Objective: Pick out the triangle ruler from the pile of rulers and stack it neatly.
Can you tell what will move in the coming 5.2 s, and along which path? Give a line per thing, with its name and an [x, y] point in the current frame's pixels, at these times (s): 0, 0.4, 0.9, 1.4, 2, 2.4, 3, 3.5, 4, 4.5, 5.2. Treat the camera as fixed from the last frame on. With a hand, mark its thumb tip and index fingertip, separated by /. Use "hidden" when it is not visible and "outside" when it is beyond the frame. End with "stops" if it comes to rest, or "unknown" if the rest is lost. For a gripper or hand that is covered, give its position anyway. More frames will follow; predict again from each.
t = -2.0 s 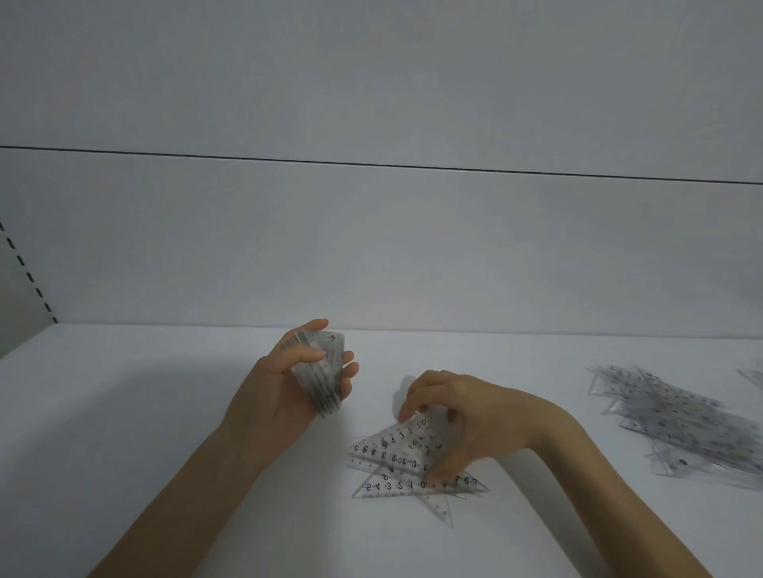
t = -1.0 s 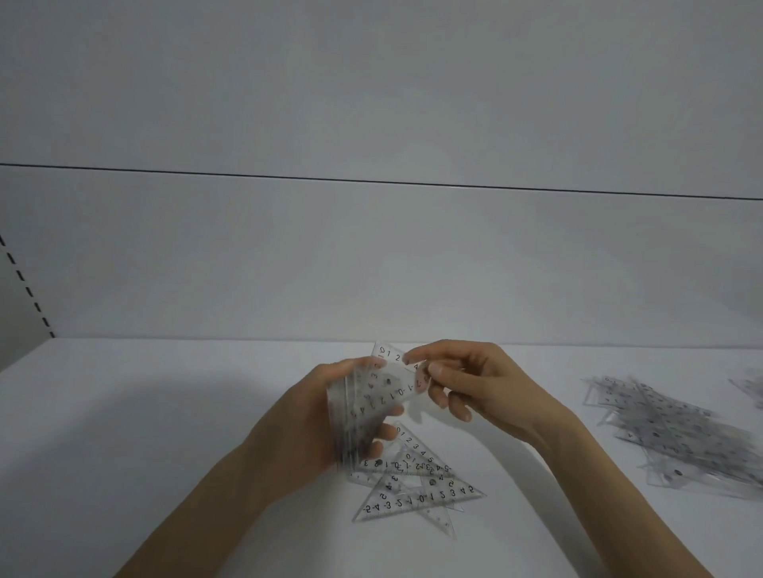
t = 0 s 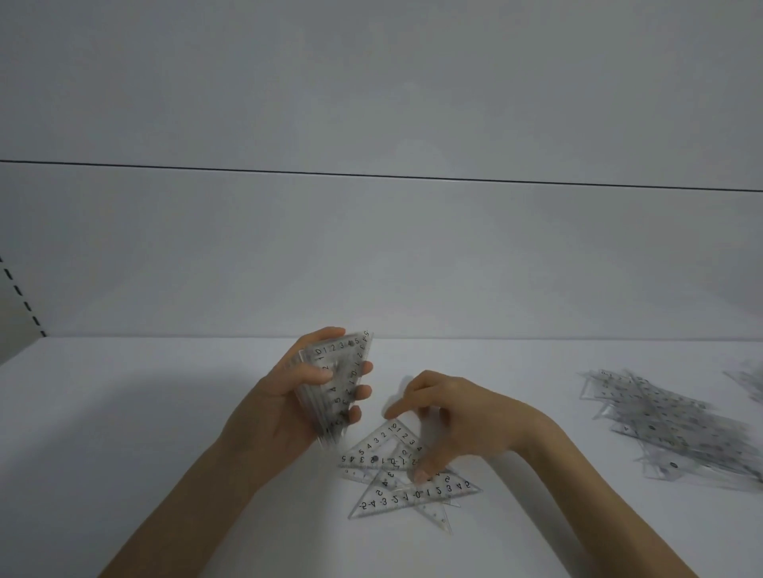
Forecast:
thick stack of clear triangle rulers: [333, 381] [319, 376] [353, 414] [351, 401] [319, 377] [321, 382] [332, 391] [329, 384] [326, 382] [312, 373] [319, 376]
clear triangle ruler with bold numbers: [395, 450] [401, 441] [395, 393] [363, 390] hidden hidden hidden hidden hidden hidden hidden
clear triangle ruler with bold numbers: [409, 489] [409, 489] [409, 489] [409, 489] [399, 481] [389, 466] [383, 364] [389, 327] [335, 373] hidden hidden
clear narrow triangle ruler with fine markings: hidden hidden [400, 486] [400, 486] [400, 486] [400, 486] [400, 486] [400, 486] [400, 486] [392, 469] [404, 385]
left hand: [342, 392]/[355, 335] [324, 366]/[338, 328] [368, 374]/[396, 374] [369, 403]/[381, 355] [326, 369]/[335, 335] [328, 371]/[340, 338] [342, 359]/[356, 342] [330, 350]/[344, 335] [336, 372]/[346, 333] [322, 366]/[327, 327] [324, 353]/[333, 328]
right hand: [411, 478]/[380, 414] [407, 428]/[391, 403] [401, 368]/[398, 364] [387, 365]/[396, 346] [435, 499]/[390, 441] [420, 458]/[396, 431] [430, 358]/[414, 346] [438, 332]/[436, 339] [352, 404]/[347, 396] [414, 502]/[389, 434] [424, 380]/[420, 358]

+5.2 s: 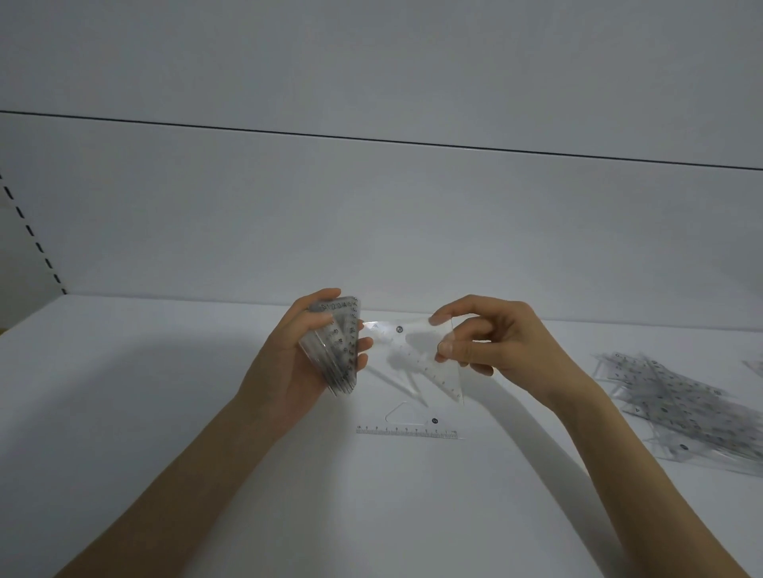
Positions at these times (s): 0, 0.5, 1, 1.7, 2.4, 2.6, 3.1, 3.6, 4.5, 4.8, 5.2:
thick stack of clear triangle rulers: [334, 341] [357, 361] [359, 368] [341, 343] [339, 338] [339, 336] [370, 405] [385, 493] [355, 409] [357, 371] [396, 377]
clear narrow triangle ruler with fine markings: [421, 350] [377, 355] [376, 353] hidden hidden hidden hidden hidden hidden hidden hidden
clear triangle ruler with fine markings: [408, 418] [408, 418] [408, 418] [411, 416] [411, 428] [405, 436] outside outside [392, 488] hidden hidden
left hand: [340, 318]/[350, 294] [366, 337]/[384, 313] [376, 353]/[387, 324] [352, 342]/[358, 298] [351, 340]/[354, 295] [363, 343]/[355, 292] [398, 405]/[388, 342] [415, 496]/[402, 417] [388, 393]/[401, 347] [379, 365]/[389, 317] [417, 377]/[448, 359]
right hand: [438, 349]/[435, 328] [365, 363]/[380, 352] [360, 367]/[387, 345] [417, 439]/[396, 388] [418, 434]/[401, 392] [416, 435]/[402, 394] [465, 571]/[438, 479] outside/[476, 520] [392, 337]/[400, 344] [405, 370]/[391, 305] [412, 390]/[403, 338]

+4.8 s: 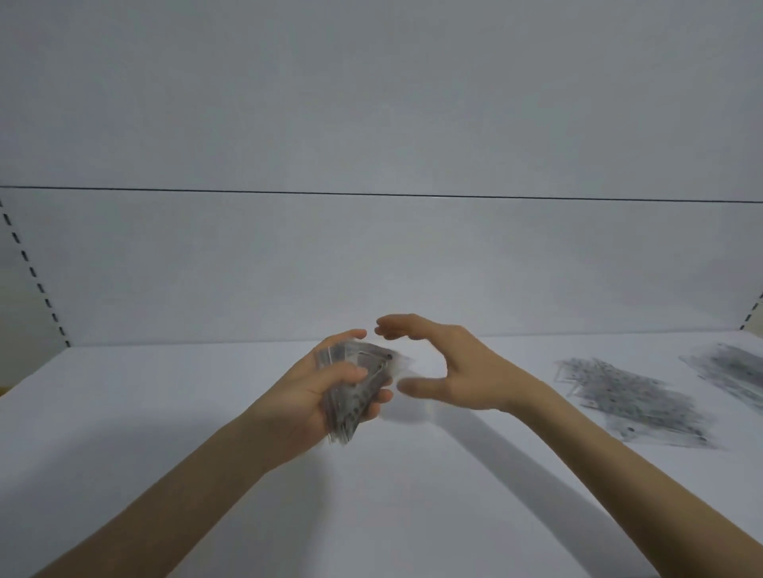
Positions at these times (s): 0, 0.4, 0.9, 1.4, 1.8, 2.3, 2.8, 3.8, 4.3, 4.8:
thick stack of clear triangle rulers: [354, 384] [386, 388] [384, 407] [377, 404] [374, 404] [376, 405] [372, 404] [372, 404] [370, 404] [371, 395]
left hand: [372, 376]/[377, 337] [404, 384]/[429, 368] [405, 394]/[395, 382] [366, 429]/[371, 379] [361, 430]/[357, 377] [358, 421]/[359, 382] [365, 428]/[350, 402] [331, 431]/[320, 424] [317, 429]/[313, 426] [325, 416]/[321, 416]
right hand: [393, 380]/[378, 327] [401, 399]/[390, 355] [390, 420]/[411, 391] [394, 423]/[407, 405] [396, 424]/[408, 399] [383, 422]/[395, 392] [378, 425]/[391, 389] [414, 421]/[425, 406] [419, 416]/[430, 411] [404, 415]/[422, 397]

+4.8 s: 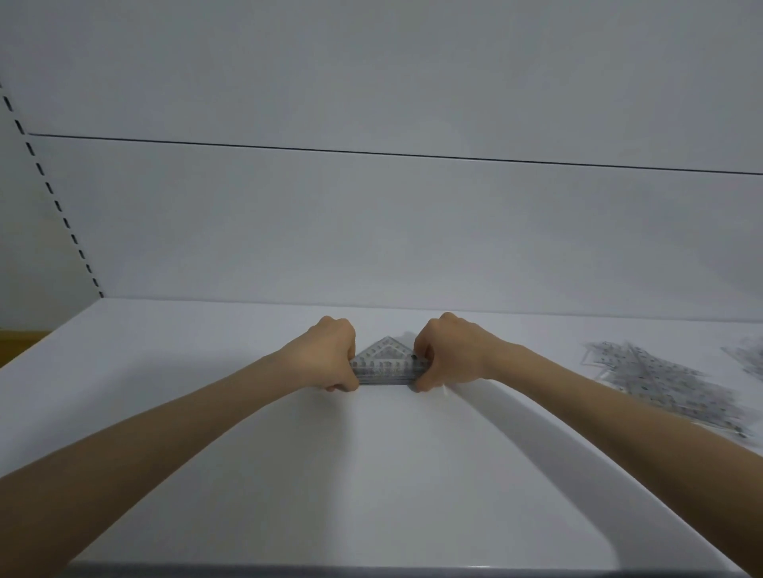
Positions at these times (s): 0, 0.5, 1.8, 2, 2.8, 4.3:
thick stack of clear triangle rulers: [387, 364] [379, 315] stops
left hand: [340, 381]/[337, 381] [342, 328]/[337, 328] [378, 286]/[372, 279] [415, 279]/[411, 271] [686, 293]/[674, 275] [632, 301]/[642, 306]
right hand: [420, 386]/[439, 370] [402, 334]/[418, 324] [412, 301]/[411, 283] [453, 296]/[446, 274] [759, 344]/[727, 323] [690, 361]/[668, 344]

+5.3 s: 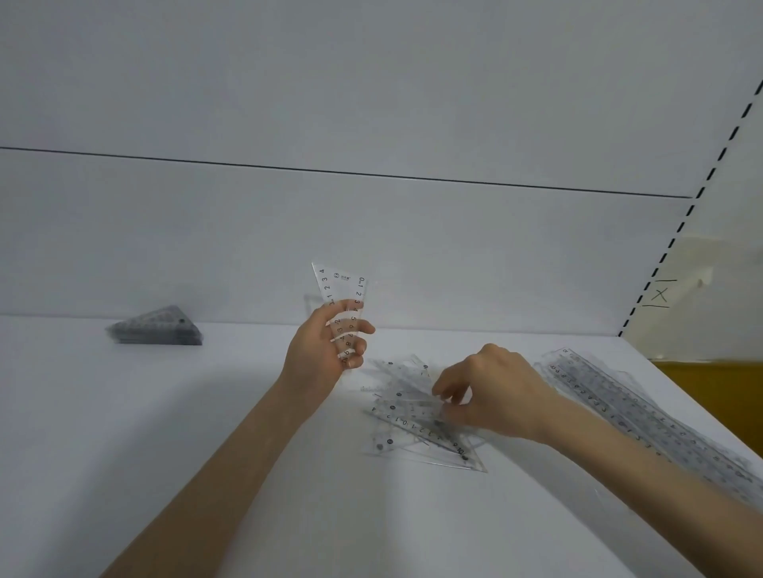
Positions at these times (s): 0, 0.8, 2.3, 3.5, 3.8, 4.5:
small bunch of clear narrow triangle rulers: [341, 303] [351, 306] [368, 323] [350, 317] stops
clear narrow triangle ruler: [423, 393] [361, 312] hidden hidden hidden hidden
clear narrow triangle ruler: hidden hidden hidden [425, 384] [427, 378] [360, 321]
left hand: [346, 307]/[364, 308] [355, 315]/[373, 298] [366, 307]/[392, 315] [344, 309]/[366, 308] [344, 310]/[368, 310] [356, 310]/[370, 308]
right hand: [444, 395]/[427, 388] [381, 359]/[370, 364] [404, 301]/[403, 279] [446, 389]/[443, 387] [435, 388]/[438, 370] [371, 330]/[374, 322]

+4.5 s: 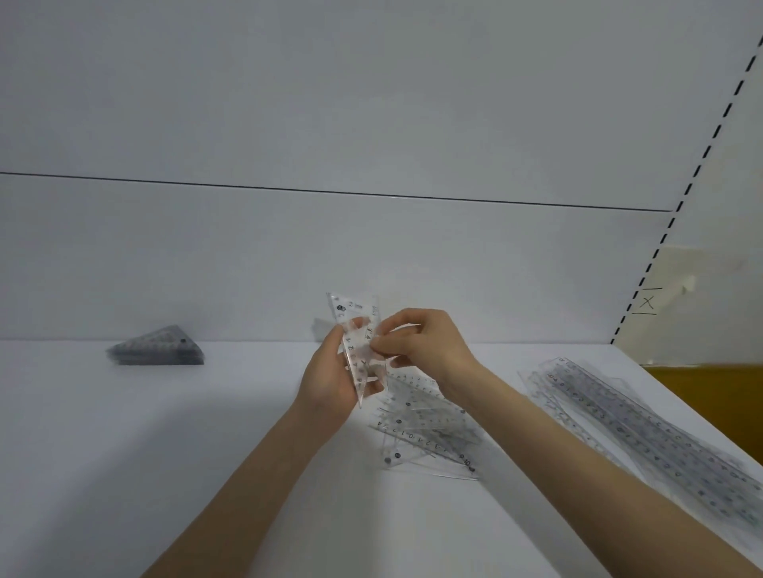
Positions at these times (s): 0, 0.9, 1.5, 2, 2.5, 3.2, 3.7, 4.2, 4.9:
small bunch of clear narrow triangle rulers: [355, 337] [354, 335] [340, 330] [374, 344] [365, 338] [362, 338] [357, 336] stops
clear narrow triangle ruler: hidden [424, 392] [437, 366] [398, 325] [375, 331] hidden hidden hidden hidden
left hand: [360, 325]/[373, 323] [354, 328]/[369, 323] [339, 321]/[354, 315] [378, 332]/[395, 333] [363, 325]/[392, 333] [356, 332]/[375, 332] [354, 331]/[372, 330] stops
right hand: [376, 345]/[378, 337] [433, 390]/[442, 389] [447, 351]/[446, 359] [420, 322]/[415, 294] [392, 319]/[389, 304] [411, 325]/[404, 321] [434, 426]/[428, 403] [437, 430]/[437, 412] [425, 430]/[417, 389]

